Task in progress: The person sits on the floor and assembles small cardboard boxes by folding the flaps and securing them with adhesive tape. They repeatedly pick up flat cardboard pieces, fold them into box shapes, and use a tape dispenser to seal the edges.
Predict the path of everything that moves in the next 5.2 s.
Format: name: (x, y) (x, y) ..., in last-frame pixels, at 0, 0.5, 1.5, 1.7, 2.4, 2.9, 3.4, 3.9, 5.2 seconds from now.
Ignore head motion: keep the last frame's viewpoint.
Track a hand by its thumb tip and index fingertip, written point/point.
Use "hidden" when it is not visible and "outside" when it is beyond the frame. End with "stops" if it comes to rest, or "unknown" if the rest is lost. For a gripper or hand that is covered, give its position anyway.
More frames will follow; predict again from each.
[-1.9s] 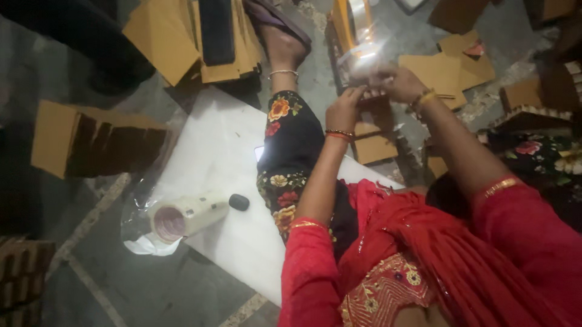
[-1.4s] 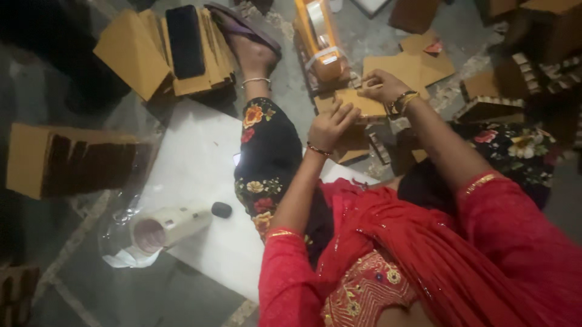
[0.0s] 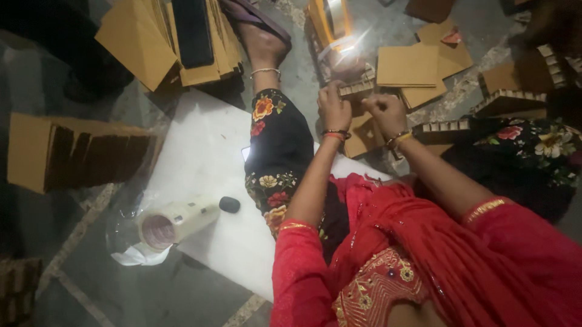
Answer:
honeycomb cardboard block with taped flap: (357, 96) (358, 99) (423, 128) hidden hidden hidden hidden hidden hidden
honeycomb cardboard block: (429, 8) (429, 8) (429, 8) (429, 8) outside (373, 118) (362, 102) (364, 112) (367, 115)
flat brown cardboard piece: (407, 66) (407, 66) (407, 66) (407, 66) (407, 66) (407, 66) (407, 66) (407, 57) (425, 55)
left hand: (342, 102)/(342, 84) (341, 104)/(342, 83) (335, 119)/(334, 110) (340, 115)/(332, 101) (347, 113)/(331, 87) (338, 103)/(326, 77) (346, 96)/(341, 83) (353, 118)/(354, 100) (351, 117)/(355, 99)
right hand: (362, 103)/(368, 106) (352, 80)/(353, 70) (419, 97)/(410, 87) (434, 6)/outside outside (392, 130)/(377, 124) (367, 112)/(356, 100) (393, 79)/(401, 43) (409, 78)/(423, 46)

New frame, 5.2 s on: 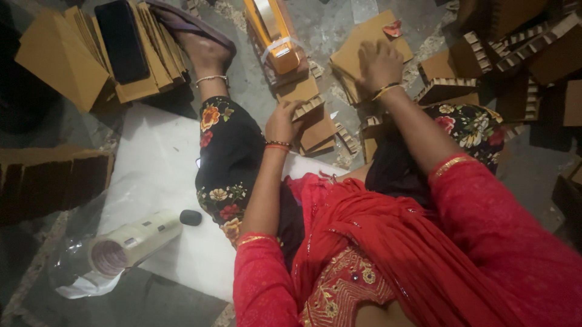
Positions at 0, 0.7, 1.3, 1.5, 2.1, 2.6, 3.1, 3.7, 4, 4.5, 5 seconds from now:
honeycomb cardboard block: (313, 120) (313, 108) (308, 103) (309, 103) (310, 100) (309, 101) (310, 88) (311, 95) stops
flat brown cardboard piece: (362, 55) (312, 116) (300, 114) (300, 118) (300, 119) (301, 119) (305, 85) (311, 106) (306, 107) (299, 107) (302, 112)
left hand: (302, 120)/(303, 102) (308, 120)/(307, 96) (290, 105)/(294, 89) (291, 103)/(295, 90) (294, 98)/(296, 88) (295, 99)/(298, 89) (294, 102)/(291, 91) (299, 115)/(277, 88) (292, 97)/(296, 83) stops
right hand: (356, 75)/(364, 42) (320, 120)/(321, 105) (320, 109)/(326, 87) (321, 74)/(319, 63) (318, 103)/(326, 106) (305, 74)/(310, 68) (335, 69)/(325, 74) (317, 91)/(313, 76) (312, 58)/(312, 49) (316, 90)/(325, 98) (304, 76)/(306, 66)

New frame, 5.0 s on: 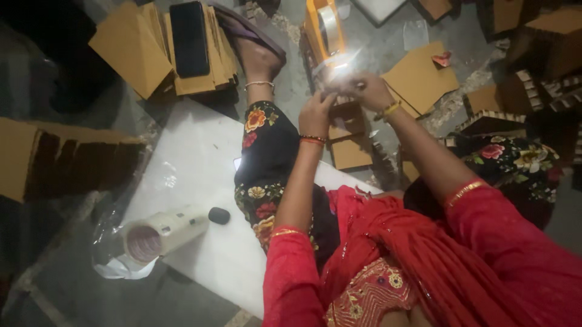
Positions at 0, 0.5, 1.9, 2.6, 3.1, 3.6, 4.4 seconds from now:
honeycomb cardboard block: (346, 111) (345, 106) (343, 106) (336, 119) (399, 193) hidden hidden
honeycomb cardboard block: (492, 124) (492, 124) (492, 124) (492, 124) (492, 124) (492, 124) (362, 132)
flat brown cardboard piece: (346, 118) (345, 99) (344, 113) (336, 110) (388, 181) hidden hidden
left hand: (326, 106)/(336, 95) (330, 114)/(340, 103) (327, 111)/(328, 92) (327, 125)/(332, 112) (322, 166)/(324, 155) (325, 145)/(322, 128) (333, 123)/(321, 100)
right hand: (342, 92)/(344, 84) (353, 90)/(359, 83) (354, 107)/(359, 101) (336, 109)/(337, 109) (381, 157)/(377, 142) unknown

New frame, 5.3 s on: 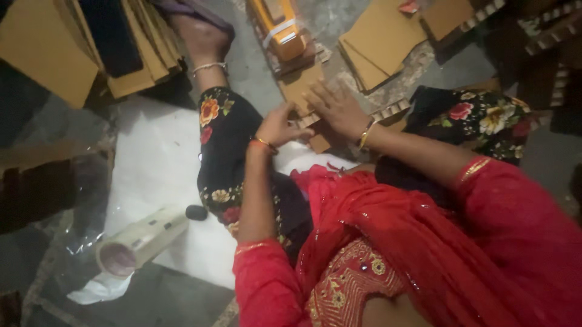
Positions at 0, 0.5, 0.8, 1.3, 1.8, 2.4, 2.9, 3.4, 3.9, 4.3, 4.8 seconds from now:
honeycomb cardboard block: (320, 124) (320, 114) (317, 116) (316, 120) (317, 120) (310, 107) (301, 103) (299, 105) (322, 109) (318, 93) (308, 110)
flat brown cardboard piece: (376, 41) (372, 41) (354, 69) (319, 114) (324, 126) (312, 111) (305, 107) (306, 109) (323, 98) (289, 99) (312, 114)
left hand: (307, 127)/(299, 114) (297, 118)/(301, 96) (300, 112)/(300, 92) (309, 107)/(309, 92) (316, 122)/(309, 88) (292, 96)/(299, 79) (296, 89)/(299, 75) (296, 93)/(299, 77) (308, 107)/(312, 96) (302, 103)/(281, 101) (301, 103)/(300, 85)
right hand: (320, 116)/(305, 96) (371, 53)/(390, 13) (361, 59)/(360, 49) (327, 114)/(316, 85) (316, 110)/(303, 96) (310, 45)/(309, 35) (317, 96)/(326, 101) (306, 57)/(305, 51) (333, 80)/(337, 66) (316, 91)/(331, 60) (326, 92)/(322, 74)

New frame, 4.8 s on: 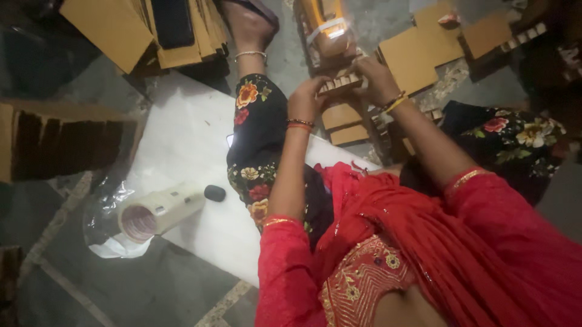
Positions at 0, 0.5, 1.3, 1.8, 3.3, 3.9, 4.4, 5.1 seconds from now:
honeycomb cardboard block: (340, 91) (342, 92) (344, 91) (340, 85) (338, 90) (351, 97) (381, 169) hidden
honeycomb cardboard block: (490, 35) (490, 35) (490, 35) (490, 35) (490, 35) (490, 35) (490, 35) (465, 59)
flat brown cardboard piece: (341, 98) (342, 101) (345, 99) (340, 78) (338, 98) (351, 89) (373, 148) hidden
left hand: (325, 96)/(327, 79) (322, 93)/(326, 75) (323, 89)/(331, 73) (327, 94)/(334, 79) (318, 90)/(323, 74) (332, 111)/(340, 98) (320, 128)/(325, 120) (321, 110)/(315, 91)
right hand: (351, 89)/(350, 71) (332, 36)/(341, 36) (341, 56)/(346, 55) (344, 74)/(343, 62) (340, 80)/(346, 58) (353, 87)/(348, 90) (373, 132)/(375, 123) (472, 56)/(490, 46)

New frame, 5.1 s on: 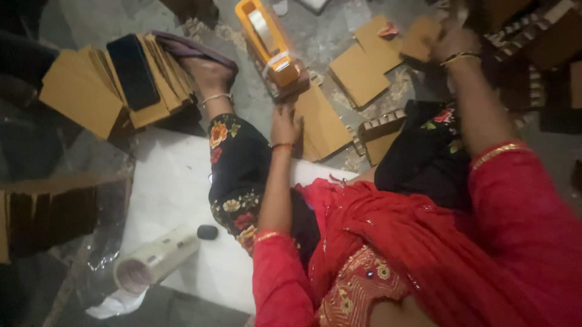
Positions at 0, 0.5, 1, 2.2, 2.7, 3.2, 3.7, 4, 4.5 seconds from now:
honeycomb cardboard block: (424, 39) (337, 114) (337, 109) (332, 95) (326, 94) (328, 87) (328, 92) (321, 87) (317, 88)
flat brown cardboard piece: (358, 74) (358, 74) (358, 74) (373, 36) (326, 98) (330, 92) (332, 96) (322, 91) (318, 94)
left hand: (301, 120)/(291, 104) (301, 90)/(295, 78) (309, 89)/(296, 84) (314, 103)/(318, 86) (316, 110)/(321, 88) (324, 103)/(306, 85) (331, 107)/(315, 86) (315, 96)/(306, 77) (306, 85)/(305, 67)
right hand: (431, 33)/(447, 20) (354, 103)/(334, 95) (346, 100)/(328, 92) (379, 39)/(392, 6) (343, 98)/(339, 74) (344, 100)/(334, 81) (336, 107)/(327, 96) (329, 96)/(325, 76) (294, 39)/(302, 45)

